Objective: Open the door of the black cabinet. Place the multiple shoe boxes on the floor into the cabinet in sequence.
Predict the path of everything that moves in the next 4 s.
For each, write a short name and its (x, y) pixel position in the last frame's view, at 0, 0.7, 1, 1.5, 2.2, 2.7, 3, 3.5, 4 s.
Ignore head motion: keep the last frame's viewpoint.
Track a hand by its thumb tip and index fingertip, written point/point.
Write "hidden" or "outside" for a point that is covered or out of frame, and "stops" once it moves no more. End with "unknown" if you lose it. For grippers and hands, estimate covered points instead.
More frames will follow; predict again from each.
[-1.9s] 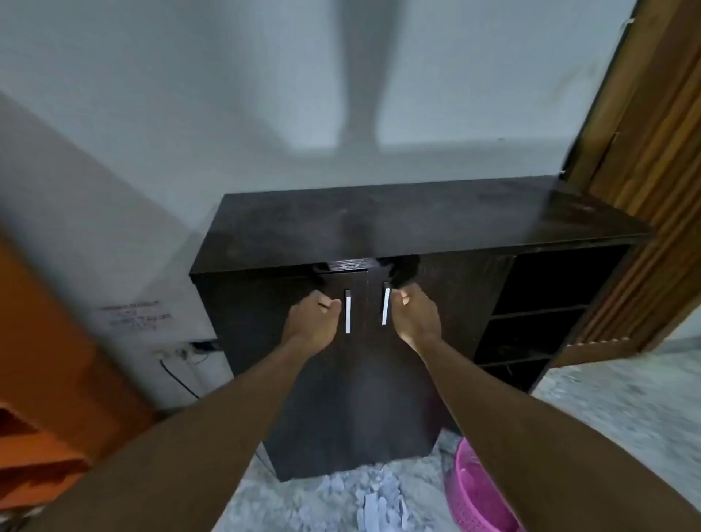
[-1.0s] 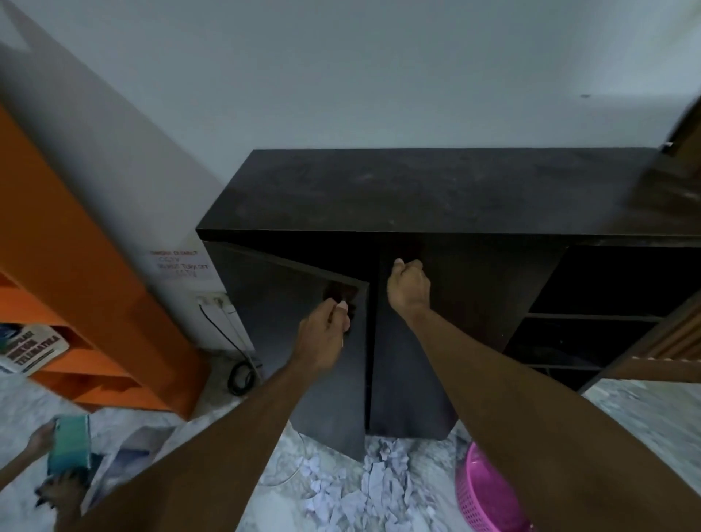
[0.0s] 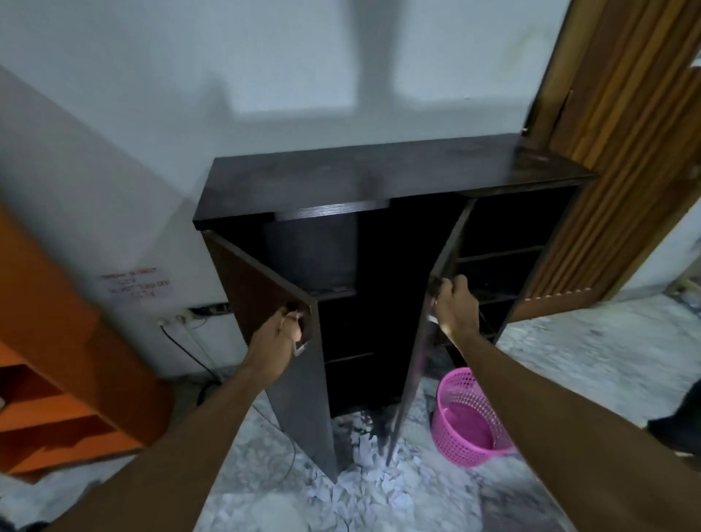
black cabinet door: (287, 356) (234, 384) stops
black cabinet door: (429, 324) (478, 348) (450, 384) stops
dark Onitsuka Tiger shoe box: hidden hidden hidden outside outside outside outside (360, 483) (332, 416)
left hand: (296, 309)/(303, 316) (158, 377)/(169, 380) (225, 434)/(225, 422) (402, 458)/(409, 451) outside outside outside (355, 442)/(355, 449) (309, 407)/(314, 410)
right hand: (447, 283)/(444, 293) (530, 317)/(551, 322) (544, 374)/(548, 372) outside outside outside outside (407, 517)/(414, 515) (364, 411)/(371, 404)

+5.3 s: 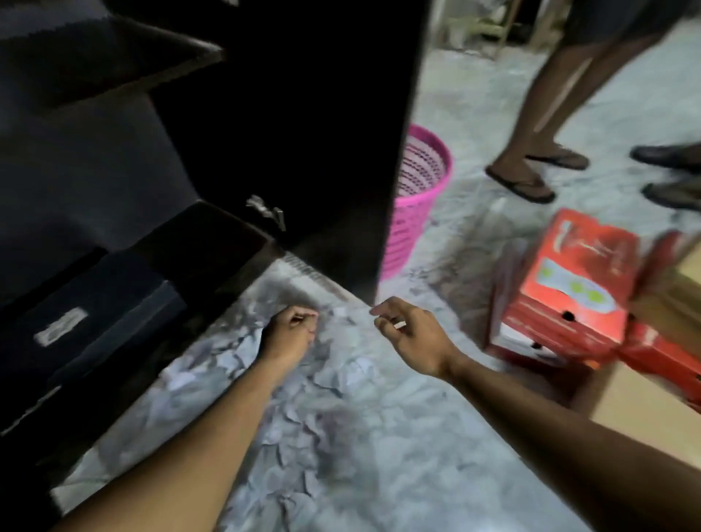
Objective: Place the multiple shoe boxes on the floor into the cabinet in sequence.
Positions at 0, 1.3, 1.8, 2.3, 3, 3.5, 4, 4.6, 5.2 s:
brown cardboard shoe box with diamond logo: (646, 417) (455, 372) (138, 287) outside (21, 340) stops
black patterned Foamies shoe box: outside outside outside outside outside outside (666, 497) (402, 350) (70, 242)
left hand: (311, 322)/(319, 322) (353, 337)/(352, 352) (62, 333)/(55, 347) outside (215, 309)/(222, 309) (529, 399)/(532, 403) (577, 446)/(562, 417) (322, 325)/(313, 324) outside
right hand: (378, 321)/(373, 317) (515, 398)/(513, 403) (259, 277)/(252, 253) (110, 269)/(123, 266) (307, 295)/(302, 286) (673, 452)/(663, 444) outside (482, 381)/(506, 385) (174, 208)/(188, 197)

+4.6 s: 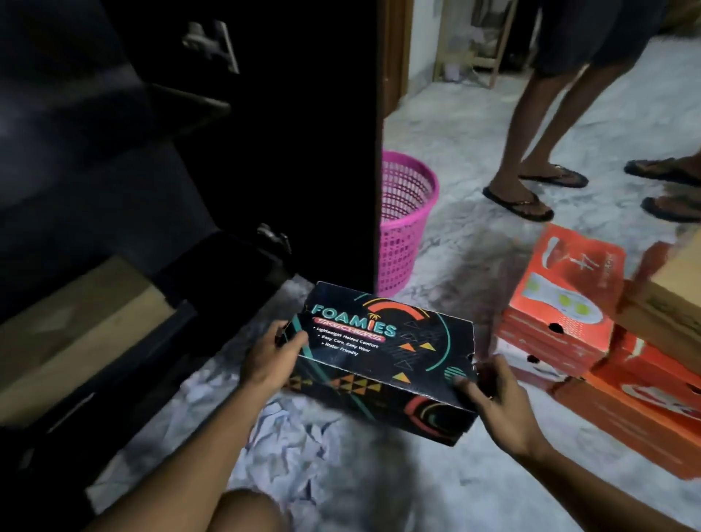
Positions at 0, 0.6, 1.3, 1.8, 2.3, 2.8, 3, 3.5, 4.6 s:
black patterned Foamies shoe box: (378, 353) (88, 268) (24, 314) stops
orange-red GoWalk 4 shoe box: (564, 294) (564, 294) (564, 294) (564, 294) (554, 284) (481, 328) (439, 347) (316, 397) (216, 260)
left hand: (307, 333)/(301, 333) outside (0, 360)/outside (405, 322)/(408, 324) (525, 291)/(508, 294) (436, 334)/(427, 344) (391, 354)/(388, 356) (278, 345)/(291, 357) (221, 296)/(209, 292)
right hand: (456, 382)/(477, 385) (179, 237)/(192, 227) (171, 280)/(181, 271) (456, 328)/(453, 325) (573, 313)/(594, 316) (543, 304)/(540, 313) (504, 317)/(514, 326) (342, 330)/(352, 320) (240, 265)/(247, 267)

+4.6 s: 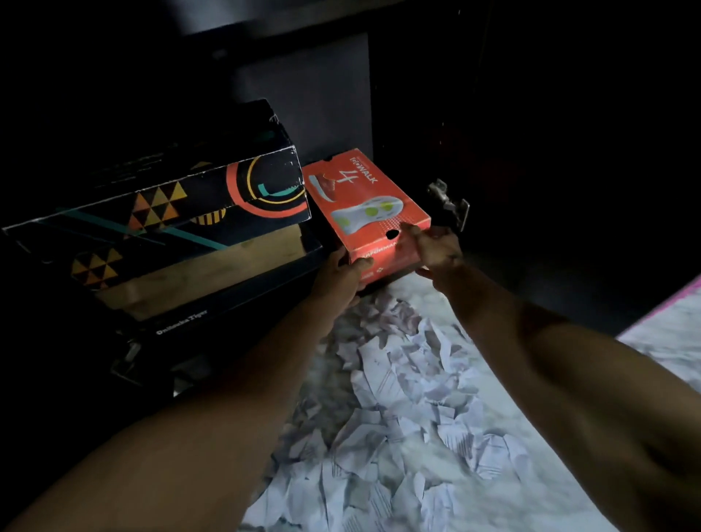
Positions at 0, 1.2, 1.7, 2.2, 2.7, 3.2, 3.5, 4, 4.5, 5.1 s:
orange-red GoWalk 4 shoe box: (365, 211) (381, 252) stops
white Skechers Arch Fit shoe box: outside outside outside outside outside (472, 361) (427, 229) (355, 176) stops
left hand: (370, 258)/(356, 247) outside outside outside outside (410, 260)/(414, 261) (363, 176)/(368, 198) (345, 195)/(336, 227) (358, 232)/(358, 241) outside
right hand: (403, 226)/(411, 231) outside outside outside outside (584, 394)/(542, 333) (502, 314)/(491, 301) (390, 183)/(398, 219) (417, 227)/(404, 228) outside

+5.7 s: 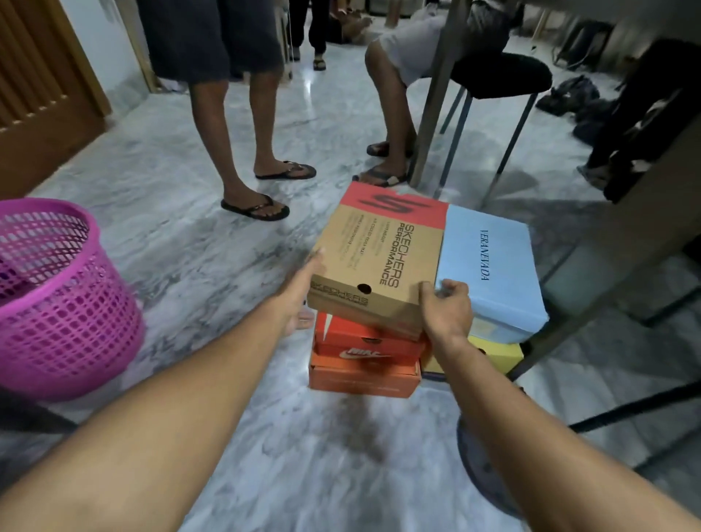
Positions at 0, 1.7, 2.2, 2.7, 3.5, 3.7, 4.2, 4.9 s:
tan and red Skechers Performance shoe box: (378, 255) outside hidden hidden hidden hidden hidden hidden
red Nike shoe box: (367, 342) (367, 342) (367, 342) (367, 342) (367, 342) (367, 342) (367, 342) (336, 305)

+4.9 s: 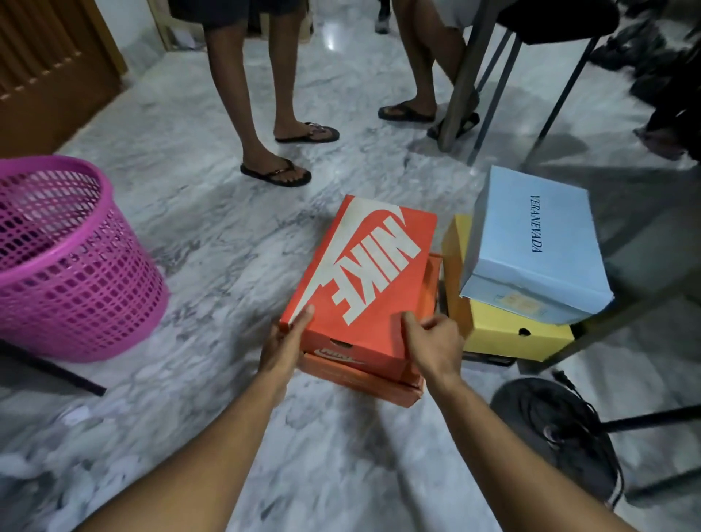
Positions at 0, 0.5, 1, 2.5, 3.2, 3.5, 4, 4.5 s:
red Nike shoe box: (364, 276) (285, 318) outside hidden hidden hidden hidden hidden
orange Dr. Osha shoe box: (364, 378) (364, 378) (364, 378) (364, 378) (364, 378) (364, 378) (364, 378) (314, 371)
left hand: (311, 306)/(300, 312) (201, 378)/(208, 362) unknown
right hand: (408, 312)/(412, 330) (357, 259)/(373, 261) outside unknown

